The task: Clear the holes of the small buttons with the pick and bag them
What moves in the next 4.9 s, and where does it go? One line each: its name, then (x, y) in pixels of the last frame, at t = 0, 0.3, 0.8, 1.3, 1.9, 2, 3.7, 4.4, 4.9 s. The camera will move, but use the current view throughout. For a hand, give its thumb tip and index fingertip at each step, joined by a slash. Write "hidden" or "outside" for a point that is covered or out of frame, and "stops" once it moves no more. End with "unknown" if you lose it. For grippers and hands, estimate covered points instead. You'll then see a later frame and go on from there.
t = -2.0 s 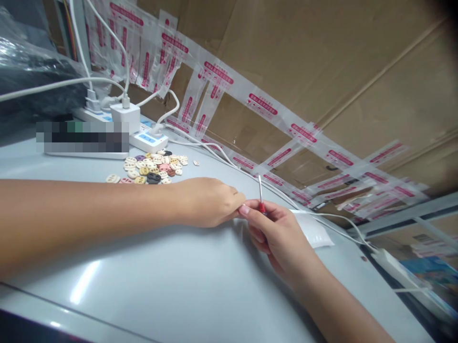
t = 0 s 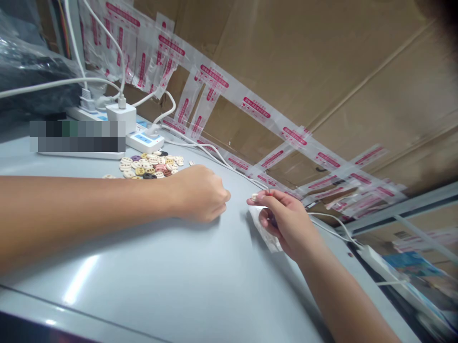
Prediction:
pick with blue and red handle: (271, 217) (275, 202) (273, 200) (270, 202) (269, 213) (271, 214) (392, 169) (258, 200) (248, 221)
small white bag: (276, 233) (276, 233) (276, 233) (276, 233) (263, 225) (261, 220) (352, 203) (271, 233) (291, 227)
left hand: (219, 201)/(208, 204) (217, 203)/(208, 205) (217, 203)/(210, 206) (216, 204)/(210, 206) (216, 203)/(209, 206) (215, 203)/(208, 207) (220, 206)/(223, 206) (231, 241)/(238, 213) (225, 215)/(222, 218)
right hand: (253, 196)/(258, 201) (254, 196)/(257, 190) (251, 194)/(252, 195) (248, 199)/(248, 200) (265, 215)/(271, 228) (271, 216)/(274, 229) (391, 187)/(382, 183) (251, 194)/(253, 207) (238, 203)/(247, 216)

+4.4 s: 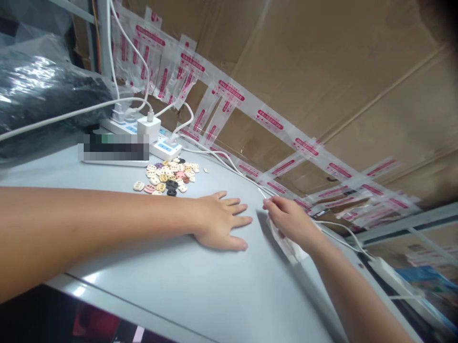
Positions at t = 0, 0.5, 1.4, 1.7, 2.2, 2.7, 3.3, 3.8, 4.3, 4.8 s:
pick with blue and red handle: (270, 207) (261, 228) (260, 229) (260, 229) (260, 229) (257, 216) (256, 204) (251, 207) stops
small white bag: (292, 242) (309, 237) stops
small cream button: hidden hidden hidden hidden hidden hidden (237, 184) (242, 188) stops
left hand: (250, 246)/(254, 220) (243, 222)/(239, 224) (253, 199)/(252, 187) (253, 197)/(252, 187) (247, 172)/(247, 174) (212, 176)/(210, 179) (237, 188)/(239, 186) (242, 192)/(244, 188) (246, 196)/(247, 190) (248, 196)/(246, 192)
right hand: (266, 201)/(266, 215) (254, 210)/(261, 223) (252, 192)/(262, 185) (255, 192)/(258, 184) (272, 193)/(273, 203) (256, 213)/(258, 220) (257, 207)/(253, 210) (255, 209)/(247, 215) (254, 209)/(246, 219) (253, 212)/(248, 221)

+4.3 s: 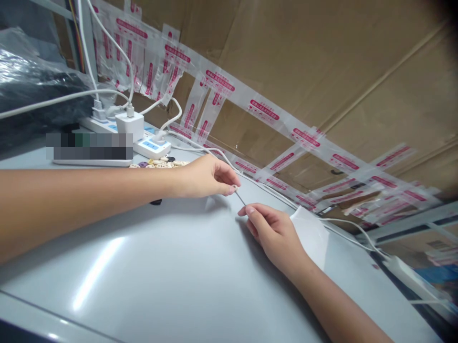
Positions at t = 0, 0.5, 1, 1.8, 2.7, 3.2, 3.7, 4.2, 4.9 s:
pick with blue and red handle: (248, 209) (249, 209) (249, 210) (263, 212) (266, 211) (260, 213) stops
small cream button: (235, 188) (235, 187) (233, 186) (240, 200) (245, 204) (242, 208) stops
left hand: (236, 193)/(238, 188) (239, 194)/(237, 190) (235, 192)/(235, 190) (245, 207)/(246, 206) (243, 209)/(238, 211) (241, 212)/(235, 217) (239, 209)/(233, 215) stops
right hand: (246, 208)/(239, 220) (245, 211)/(241, 222) (245, 212)/(242, 219) (242, 207)/(245, 217) (245, 206)/(249, 215) (243, 209)/(241, 219) (240, 209)/(242, 215) stops

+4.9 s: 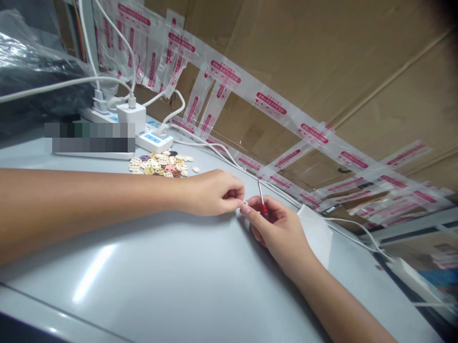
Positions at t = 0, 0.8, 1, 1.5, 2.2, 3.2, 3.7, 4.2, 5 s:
pick with blue and red handle: (264, 211) (259, 209) (260, 206) (261, 207) (261, 206) (264, 211) (263, 210) (264, 211) (258, 226)
left hand: (239, 204)/(235, 208) (239, 210)/(235, 210) (238, 202)/(236, 203) (241, 201)/(242, 199) (246, 207)/(245, 205) (243, 205)/(253, 210) (249, 208)/(251, 210) (245, 206)/(251, 212) (246, 206)/(241, 210)
right hand: (241, 203)/(246, 211) (242, 204)/(245, 211) (245, 202)/(247, 209) (245, 203)/(247, 211) (245, 203)/(243, 212) (248, 202)/(248, 213) (249, 201)/(251, 213) (252, 201)/(253, 213) (247, 220)/(242, 224)

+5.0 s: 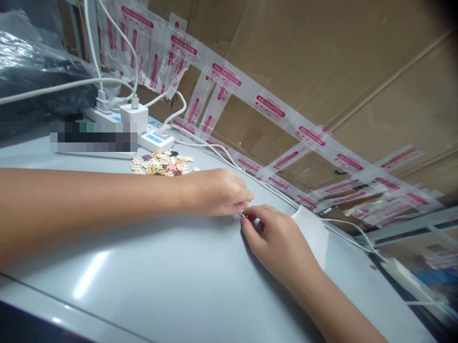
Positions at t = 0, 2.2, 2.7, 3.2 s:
pick with blue and red handle: (256, 225) (257, 235) stops
small white bag: (311, 236) (311, 236) (297, 242) (298, 242)
left hand: (245, 205)/(240, 209) (229, 203)/(227, 208) (227, 203)/(224, 209) (226, 204)/(223, 209)
right hand: (246, 219)/(241, 223) (291, 252)/(283, 260) (299, 243)/(297, 256) (290, 237)/(299, 254)

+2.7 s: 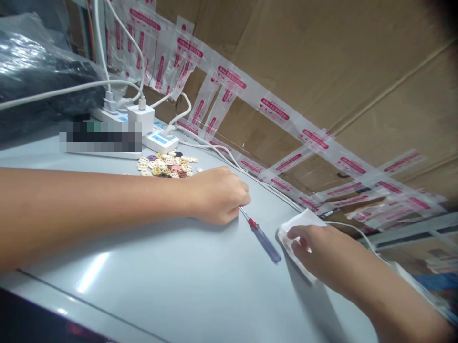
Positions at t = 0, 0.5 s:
right hand: (302, 246)/(300, 258) (294, 239)/(303, 256)

